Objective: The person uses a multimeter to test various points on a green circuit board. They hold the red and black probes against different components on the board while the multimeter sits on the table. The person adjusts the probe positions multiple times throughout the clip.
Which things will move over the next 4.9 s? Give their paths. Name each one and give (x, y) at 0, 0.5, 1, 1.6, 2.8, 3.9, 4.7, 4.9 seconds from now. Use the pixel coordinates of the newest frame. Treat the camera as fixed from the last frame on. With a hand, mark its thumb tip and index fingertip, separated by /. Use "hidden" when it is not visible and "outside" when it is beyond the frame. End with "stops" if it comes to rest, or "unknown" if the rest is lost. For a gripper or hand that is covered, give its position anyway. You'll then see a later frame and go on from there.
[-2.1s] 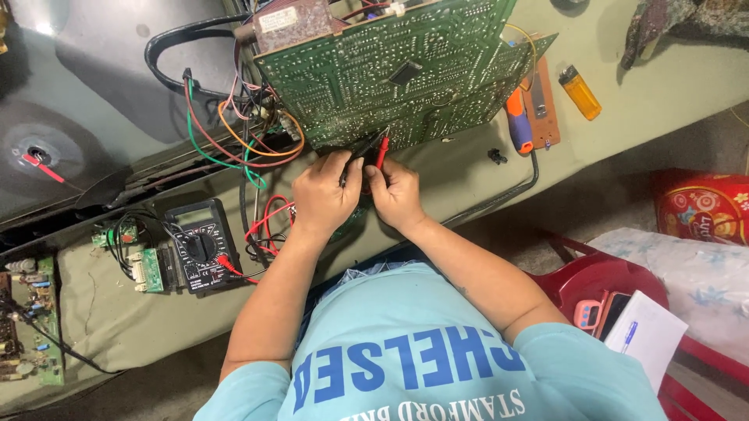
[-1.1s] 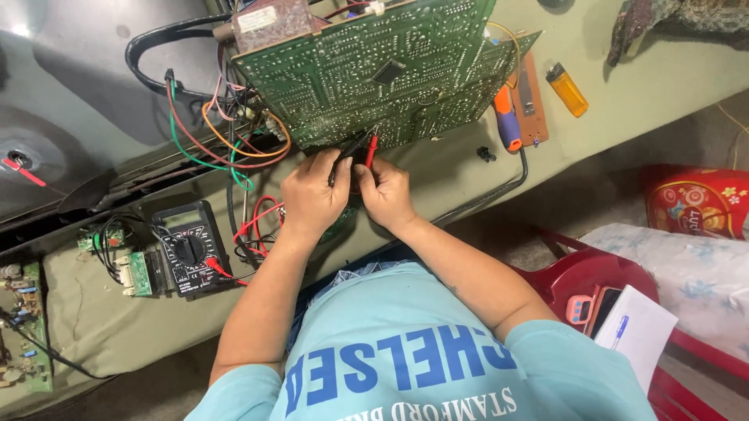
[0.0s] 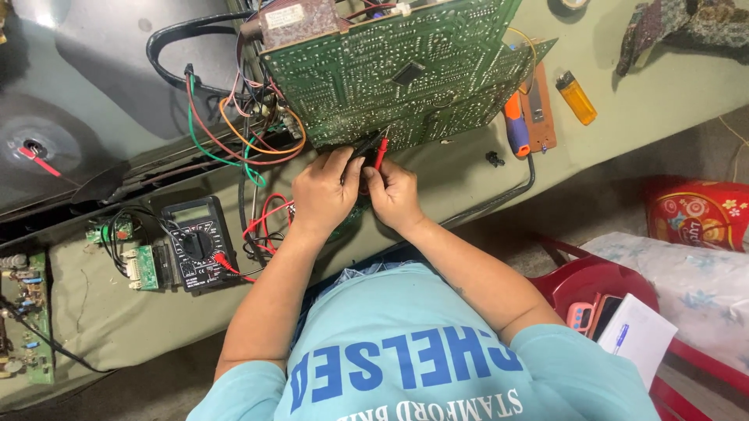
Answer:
red multimeter probe: (382, 154) (383, 154) (386, 151) (383, 153) (367, 158) (365, 161) (362, 153) (360, 151)
black multimeter probe: (362, 151) (363, 150) (363, 150) (363, 151) (345, 157) (337, 159) (333, 155) (332, 154)
left hand: (359, 159)/(351, 152) (359, 159)/(352, 154) (359, 159)/(352, 153) (359, 160)/(352, 154) (341, 166)/(337, 165) (333, 171)/(330, 168) (325, 170)/(328, 154) (324, 172)/(327, 156)
right hand: (369, 164)/(373, 184) (372, 161)/(374, 181) (375, 160)/(375, 182) (372, 162)/(372, 182) (359, 170)/(363, 183) (358, 172)/(362, 186) (351, 164)/(350, 162) (351, 167)/(350, 161)

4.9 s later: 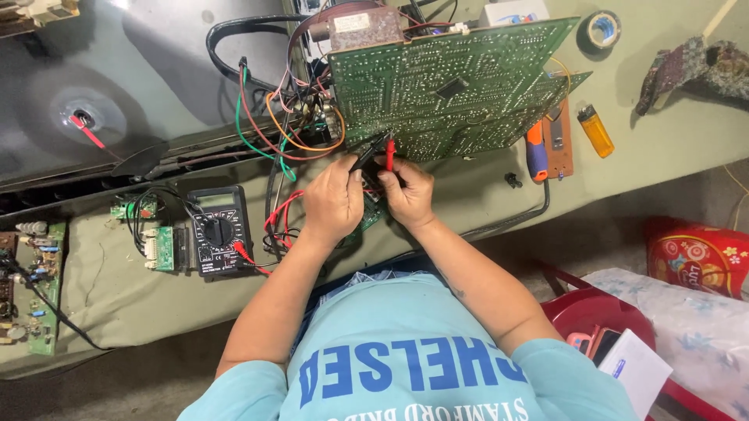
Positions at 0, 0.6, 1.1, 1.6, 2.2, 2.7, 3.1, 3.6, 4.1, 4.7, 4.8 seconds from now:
left hand: (354, 173)/(359, 157) (356, 171)/(357, 157) (356, 171)/(358, 157) (357, 172)/(359, 158) (358, 173)/(358, 162) (359, 172)/(359, 166) stops

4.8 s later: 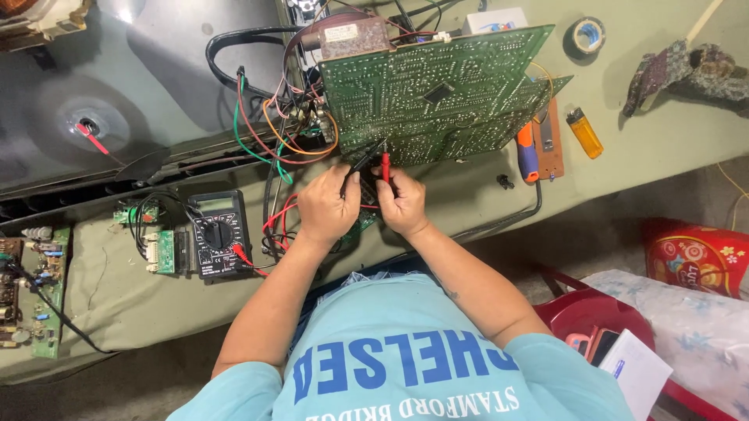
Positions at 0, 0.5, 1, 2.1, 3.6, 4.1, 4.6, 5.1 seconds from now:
left hand: (354, 174)/(351, 171) (340, 179)/(338, 179) (344, 179)/(340, 176) stops

